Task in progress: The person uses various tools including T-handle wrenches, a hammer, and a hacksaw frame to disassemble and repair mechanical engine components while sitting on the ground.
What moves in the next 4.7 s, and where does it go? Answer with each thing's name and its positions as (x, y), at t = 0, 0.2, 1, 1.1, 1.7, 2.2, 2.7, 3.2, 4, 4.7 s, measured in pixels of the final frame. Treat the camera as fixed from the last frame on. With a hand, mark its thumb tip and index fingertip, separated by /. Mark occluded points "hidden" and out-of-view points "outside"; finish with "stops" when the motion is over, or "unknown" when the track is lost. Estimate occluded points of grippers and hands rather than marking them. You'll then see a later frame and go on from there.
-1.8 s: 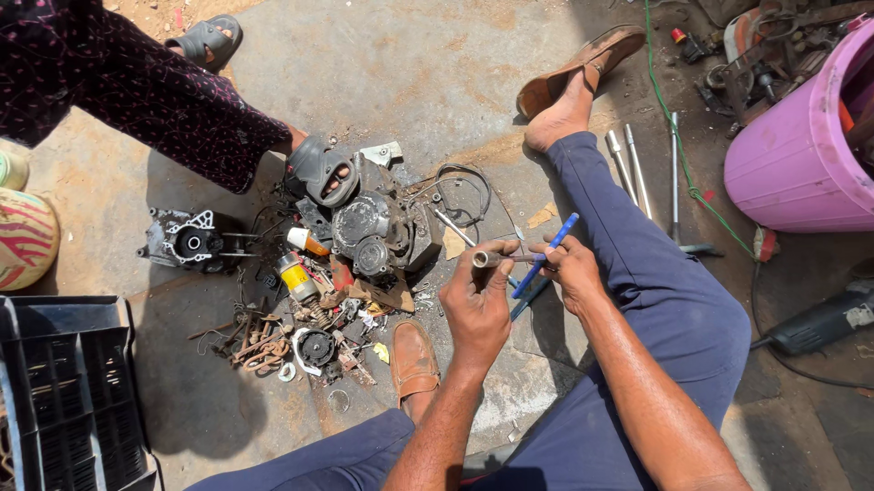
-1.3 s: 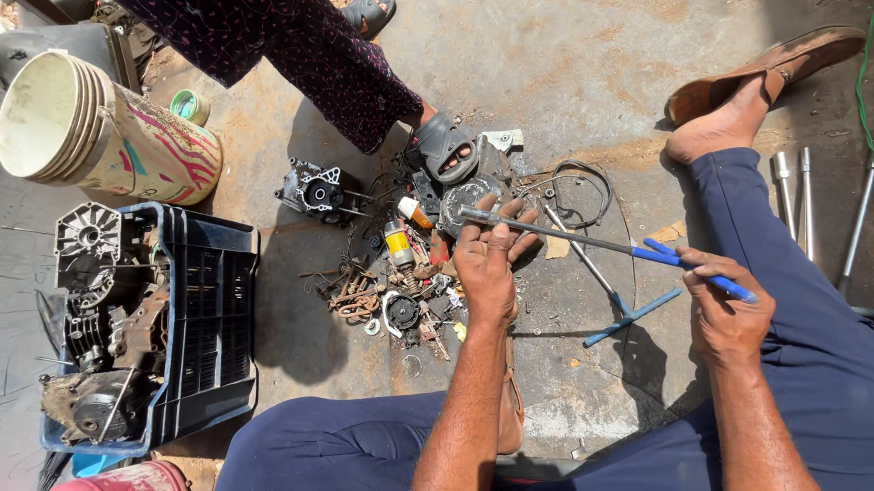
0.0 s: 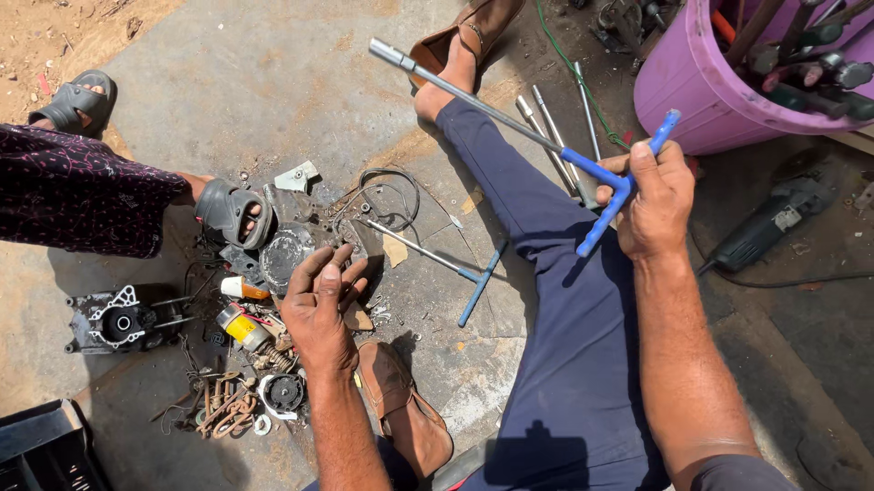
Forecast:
bright blue T-handle socket wrench: (519, 128) (584, 100) (581, 147) (573, 147) stops
gray-green T-handle socket wrench: (563, 147) (563, 147) (563, 147) (563, 147) (613, 133) (471, 198) (458, 267) (452, 262) (451, 265) (441, 287)
left hand: (329, 267)/(328, 252) (333, 291)/(322, 263) (385, 464)/(351, 415) (339, 473)/(306, 419) outside (368, 241)/(377, 225) (398, 273)/(395, 264) (417, 282)/(394, 278) (491, 271)/(483, 258) (482, 288)/(481, 276)
right hand: (638, 150)/(629, 160) (653, 141)/(648, 142) (584, 222)/(596, 199) (582, 220)/(599, 199) (637, 141)/(639, 142) (531, 194)/(522, 197) (497, 242)/(497, 247) (494, 234)/(499, 226) (596, 184)/(587, 158) (531, 223)/(522, 200)

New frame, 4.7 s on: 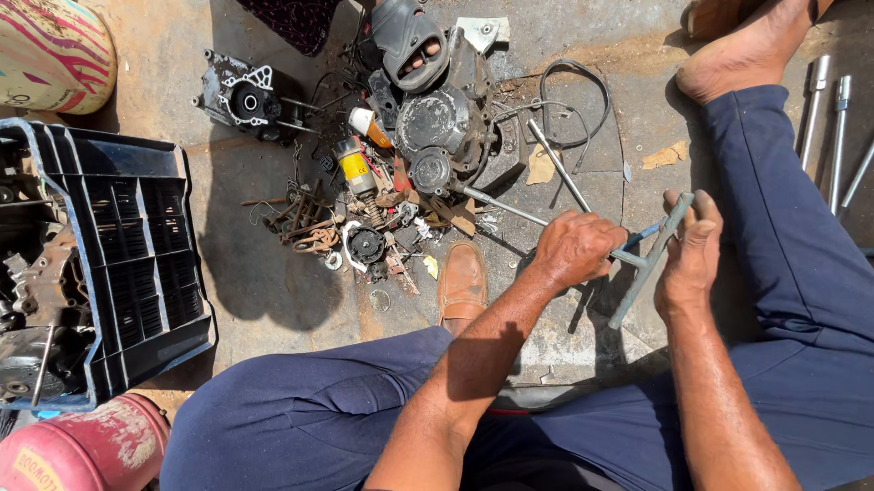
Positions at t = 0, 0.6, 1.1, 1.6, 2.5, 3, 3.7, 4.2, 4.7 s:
gray-green T-handle socket wrench: (567, 230) (554, 252) (551, 247) (550, 250) (555, 252) (552, 255) (553, 259) (552, 256) (563, 267)
left hand: (603, 252)/(613, 241) (554, 264)/(554, 237) (499, 203)/(501, 196) (608, 332)/(595, 320) (625, 312)/(608, 312) (626, 323)/(614, 317) (631, 329)/(618, 319) (624, 324)/(613, 318) (634, 336)/(619, 330)
right hand: (738, 225)/(721, 186) (628, 243)/(609, 241) (616, 247)/(626, 247) (666, 227)/(637, 246) (666, 223)/(656, 255) (668, 234)/(659, 264) (665, 246)/(657, 276) (660, 245)/(651, 273) (676, 257)/(664, 285)

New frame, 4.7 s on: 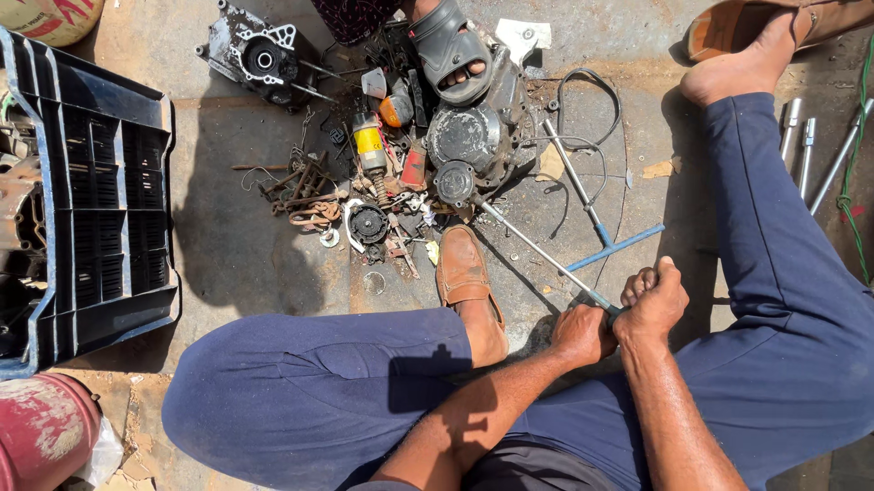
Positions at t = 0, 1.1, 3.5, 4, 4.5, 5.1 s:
gray-green T-handle socket wrench: (557, 266) (543, 268) hidden hidden hidden (528, 156)
metal-handled sledge hammer: hidden hidden outside outside outside (843, 432)
left hand: (614, 337)/(600, 332) (595, 335)/(578, 332) unknown
right hand: (666, 261)/(654, 286) (636, 264)/(626, 293) outside outside outside outside

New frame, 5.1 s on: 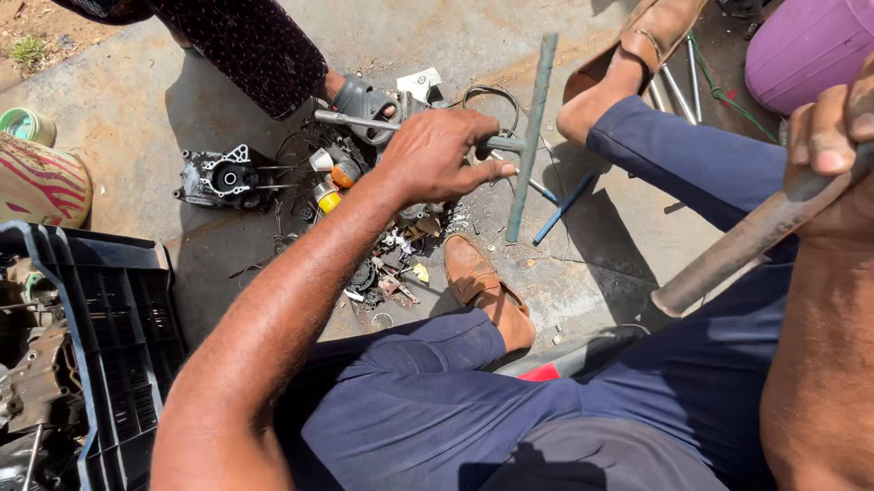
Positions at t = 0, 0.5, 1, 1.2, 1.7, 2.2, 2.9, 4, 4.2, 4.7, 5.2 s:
gray-green T-handle socket wrench: (444, 136) (521, 244) (516, 280) (522, 282) (514, 267) (507, 266) (510, 270) (518, 262) stops
metal-handled sledge hammer: (778, 218) (728, 271) (716, 298) (709, 300) (716, 261) (709, 282) (701, 280) (652, 328) (637, 320) (612, 326) (612, 325)
left hand: (509, 175)/(473, 153) (572, 271)/(552, 255) (575, 290)/(559, 266) (591, 298)/(567, 273) (581, 296)/(542, 273) (574, 298)/(537, 277) (576, 303)/(542, 280) (544, 275)/(548, 263) (544, 270)/(550, 262) (558, 269)/(560, 258) (564, 259)/(565, 257)
right hand: outside/(829, 117) (777, 172)/(758, 194) (763, 257)/(754, 282) (753, 254)/(728, 254) (692, 280)/(678, 285) (689, 292)/(675, 299) (682, 290)/(668, 298) (628, 322)/(631, 331) (617, 315)/(629, 328) (595, 324)/(604, 331) (609, 328)/(611, 330)

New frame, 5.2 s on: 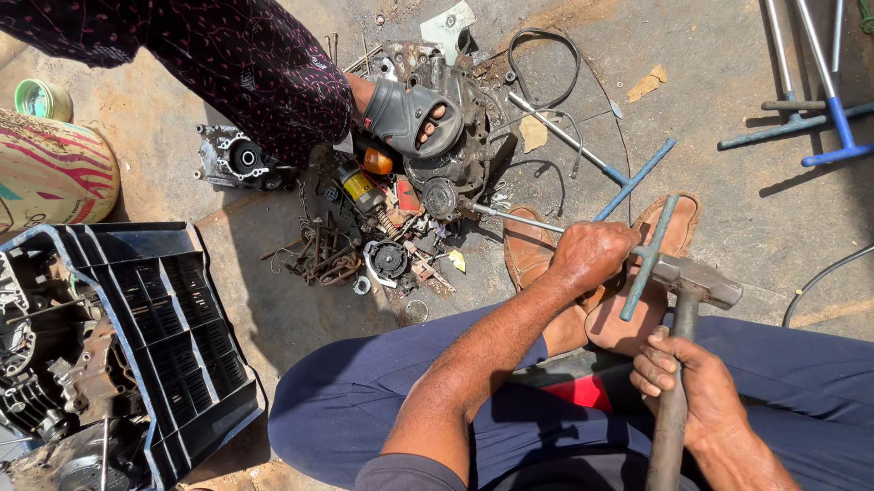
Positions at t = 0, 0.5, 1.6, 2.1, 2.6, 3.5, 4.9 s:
gray-green T-handle socket wrench: (571, 233) (565, 235) (552, 243) (557, 251) (553, 253) (550, 238) (539, 145)
metal-handled sledge hammer: (679, 355) (674, 362) (745, 276) (700, 107) (712, 153) stops
gray engine block with round covers: (453, 139) (453, 139) (453, 139) (453, 139) (448, 148) (448, 134) (449, 86)
left hand: (622, 246)/(624, 244) (619, 247)/(618, 245) (599, 265)/(604, 261) (518, 239)/(481, 225) (413, 202)/(420, 215) (412, 185)/(417, 191) (515, 160)/(506, 165)
right hand: (670, 334)/(673, 337) (647, 341)/(662, 350) (708, 240)/(718, 244) (687, 125)/(715, 108) (660, 181)/(658, 190) (615, 238)/(616, 227) (612, 137)/(596, 135)

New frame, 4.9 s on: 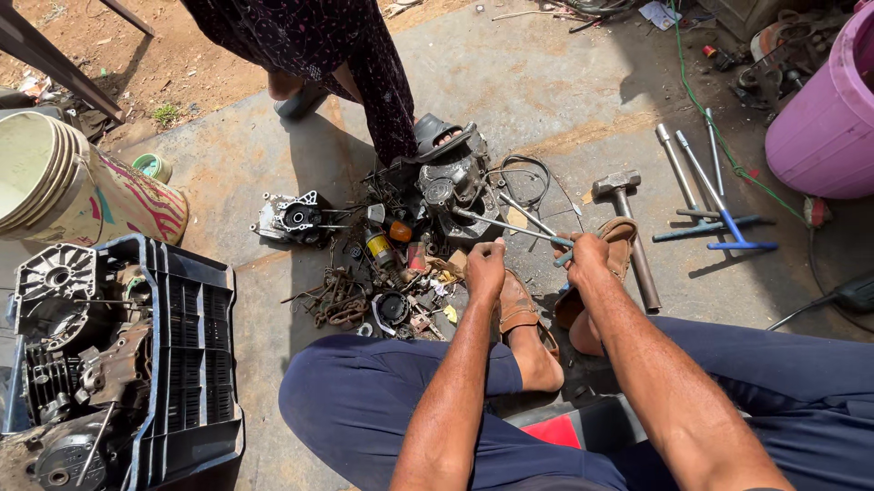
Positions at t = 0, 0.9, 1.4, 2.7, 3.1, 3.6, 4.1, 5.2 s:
gray-green T-handle socket wrench: (522, 230) (517, 239) (515, 249) (523, 277) (525, 273) (515, 276) (521, 278) (506, 276)
left hand: (502, 234)/(496, 242) (564, 267)/(554, 271) (555, 292)/(548, 279) (559, 319)/(557, 316) (568, 319)/(566, 311) (531, 284)/(566, 295) (530, 327)/(534, 331) (512, 267)/(523, 276)
right hand: (574, 226)/(564, 225) (581, 224)/(577, 225) (571, 229)/(576, 235) (578, 275)/(586, 277) (567, 258)/(580, 258) (513, 347)/(519, 314) (574, 278)/(581, 268) (559, 293)/(561, 296)

